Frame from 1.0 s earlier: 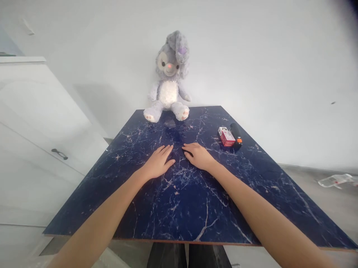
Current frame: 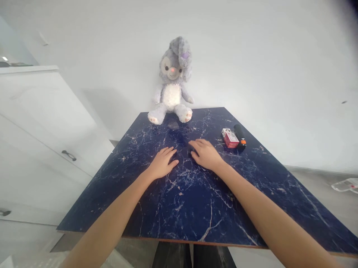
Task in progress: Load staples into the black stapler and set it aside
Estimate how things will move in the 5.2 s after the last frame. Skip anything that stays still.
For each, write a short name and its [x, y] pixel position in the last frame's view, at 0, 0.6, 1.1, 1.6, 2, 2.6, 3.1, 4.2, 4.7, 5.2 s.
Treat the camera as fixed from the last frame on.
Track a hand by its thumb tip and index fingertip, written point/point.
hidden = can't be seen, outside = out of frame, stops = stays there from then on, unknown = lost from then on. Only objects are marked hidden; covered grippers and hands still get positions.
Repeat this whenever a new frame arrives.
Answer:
black stapler with orange button: [240, 137] [229, 133] [153, 140] [155, 140] [155, 142] [154, 144] [154, 142] [162, 141] stops
red and white staple box: [232, 138] [222, 138] [149, 141] [144, 142] [143, 142] [142, 143] [138, 140] hidden [131, 145] [131, 145]
red and white staple box: [232, 141] [222, 142] hidden hidden hidden hidden [144, 145] [141, 136] [158, 144] [166, 149]
red and white staple box: [232, 145] [222, 146] hidden hidden hidden hidden [144, 146] stops
small white box: [226, 132] [217, 133] [153, 136] stops
left hand: [178, 160]/[177, 150] [175, 156]/[178, 151] [149, 143]/[150, 137] [150, 148]/[147, 137] [148, 147]/[146, 138] [148, 148]/[147, 140] [138, 141]/[139, 138] [139, 137]/[138, 132] [154, 147]/[157, 140] [163, 151]/[166, 146]
right hand: [194, 150]/[188, 142] [227, 137]/[229, 140] [157, 137]/[160, 141] [165, 139]/[161, 136] [175, 132]/[170, 132] [171, 140]/[166, 137] [175, 138]/[173, 133] [178, 133]/[180, 132] [175, 145]/[175, 144] [175, 145]/[175, 144]

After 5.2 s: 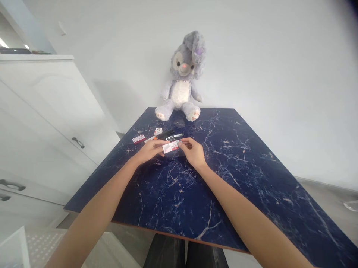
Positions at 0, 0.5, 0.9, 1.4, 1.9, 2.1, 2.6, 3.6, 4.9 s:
black stapler with orange button: [169, 136] [169, 136] [169, 136] [169, 136] [166, 138] [163, 138] [165, 142] [166, 141] [197, 154]
red and white staple box: [138, 138] [138, 138] [138, 138] [138, 138] [138, 138] [138, 138] [134, 139] hidden [157, 151]
red and white staple box: [171, 147] [172, 148] [173, 146] [160, 135] hidden hidden hidden [154, 135] [177, 161]
red and white staple box: [150, 139] [150, 139] [150, 139] hidden hidden hidden hidden hidden [186, 174]
small white box: [158, 131] [158, 131] [158, 131] [158, 131] [158, 131] [158, 131] [158, 131] [159, 137] [165, 147]
left hand: [167, 148]/[171, 143] [168, 146]/[171, 143] [171, 146]/[171, 141] [157, 135]/[157, 132] [158, 144]/[157, 132] [158, 144]/[158, 132] [151, 143]/[151, 138] [157, 138]/[158, 132] [186, 172]/[189, 158]
right hand: [180, 143]/[180, 142] [182, 142]/[181, 142] [180, 144]/[181, 141] [179, 146]/[179, 139] [176, 143]/[179, 129] [171, 145]/[175, 130] [177, 142]/[177, 133] [177, 141]/[174, 137] [196, 159]/[202, 159]

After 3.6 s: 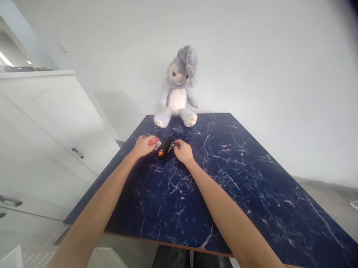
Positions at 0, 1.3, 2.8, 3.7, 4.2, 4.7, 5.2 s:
black stapler with orange button: [166, 148] [198, 161] [173, 182] [187, 169] [195, 173] [192, 172] [192, 172]
red and white staple box: hidden [157, 158] hidden hidden hidden hidden [149, 161]
red and white staple box: [154, 141] [177, 167] [170, 167] [168, 163] [167, 160] [167, 161] [180, 163]
red and white staple box: hidden [187, 180] [185, 187] stops
small white box: [158, 144] [166, 154] [175, 152] stops
left hand: [157, 144]/[157, 138] [186, 178]/[189, 163] [171, 160]/[175, 157] [173, 167]/[177, 162] [170, 164]/[172, 156] [168, 162]/[170, 156] [179, 170]/[180, 161]
right hand: [177, 147]/[174, 143] [196, 164]/[201, 164] [186, 186]/[179, 170] [191, 168]/[195, 166] [193, 174]/[189, 160] [217, 159]/[208, 156] [188, 171]/[184, 162]

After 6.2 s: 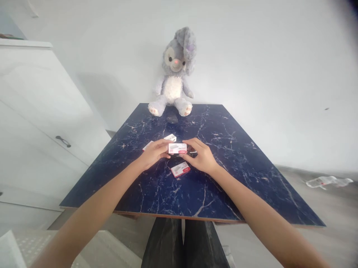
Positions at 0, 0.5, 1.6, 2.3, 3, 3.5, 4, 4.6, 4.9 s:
red and white staple box: [177, 149] [178, 149] [171, 149] [167, 142] [170, 145] [166, 141] [169, 142] [170, 149] [165, 148]
silver strip of staples: hidden hidden hidden hidden [183, 151] [191, 142] [185, 145] [183, 149] [181, 152]
left hand: [171, 147]/[173, 144] [170, 146]/[170, 145] [167, 145]/[168, 145] [159, 136]/[164, 136] [170, 145]/[167, 141] [166, 142]/[162, 141] [171, 146]/[168, 141] [172, 146]/[173, 144] [170, 145]/[168, 146]
right hand: [183, 155]/[182, 144] [184, 158]/[183, 143] [183, 157]/[182, 144] [184, 154]/[186, 144] [182, 154]/[183, 151] [190, 143]/[190, 140] [188, 148]/[188, 146] [185, 151]/[184, 149] [182, 153]/[184, 152]

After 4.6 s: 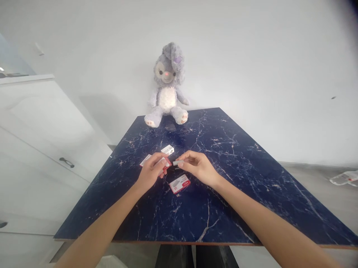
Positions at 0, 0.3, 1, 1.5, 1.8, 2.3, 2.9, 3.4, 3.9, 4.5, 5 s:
red and white staple box: [164, 163] [159, 163] [160, 159] [158, 162] [160, 162] [158, 165] [156, 165] [159, 167] hidden hidden hidden
silver strip of staples: [177, 163] [176, 166] [173, 172] [173, 174] [172, 174] [173, 173] [194, 161] [194, 160] [195, 162] [193, 162] hidden
left hand: [166, 160]/[168, 157] [164, 159]/[163, 159] [160, 155]/[162, 150] [159, 155]/[161, 154] [160, 157]/[162, 156] [161, 157]/[161, 160] [157, 155]/[158, 156] [162, 159]/[162, 161] [161, 159]/[161, 163] [170, 173]/[169, 155] [172, 172]/[170, 155]
right hand: [179, 165]/[179, 163] [177, 167]/[179, 166] [174, 173]/[177, 172] [174, 174]/[177, 174] [173, 176]/[175, 175] [174, 174]/[176, 173] [197, 163]/[196, 162] [196, 162]/[196, 161] [197, 163]/[196, 160] [196, 165]/[200, 167] [189, 165]/[189, 164]

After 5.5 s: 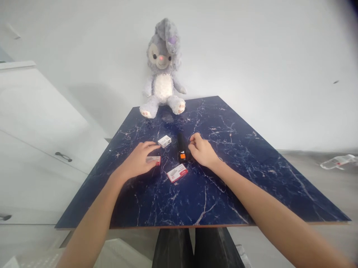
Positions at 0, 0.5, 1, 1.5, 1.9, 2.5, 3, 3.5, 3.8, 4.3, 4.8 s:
red and white staple box: [154, 160] [174, 157] [172, 155] [172, 155] [172, 155] hidden hidden [175, 152] [171, 154] [174, 156] [178, 155]
red and white staple box: [177, 173] [177, 173] [177, 173] [185, 183] [173, 157] [174, 154] [172, 155] [169, 150] [165, 146] [167, 153] [169, 157]
left hand: [156, 160]/[162, 147] [170, 166]/[172, 146] [171, 171]/[173, 163] [186, 197]/[193, 175] [175, 165]/[173, 157] [177, 163]/[175, 145] [176, 164]/[172, 143] [167, 156]/[171, 141] [163, 152]/[169, 141] [173, 164]/[170, 143] [171, 165]/[174, 147]
right hand: [193, 145]/[189, 141] [182, 148]/[184, 140] [181, 151]/[181, 136] [181, 151]/[181, 137] [182, 151]/[181, 137] [181, 151]/[181, 140] [180, 152]/[180, 141] [173, 160]/[173, 146] [179, 153]/[176, 149] [179, 149]/[178, 148] [181, 147]/[179, 148]

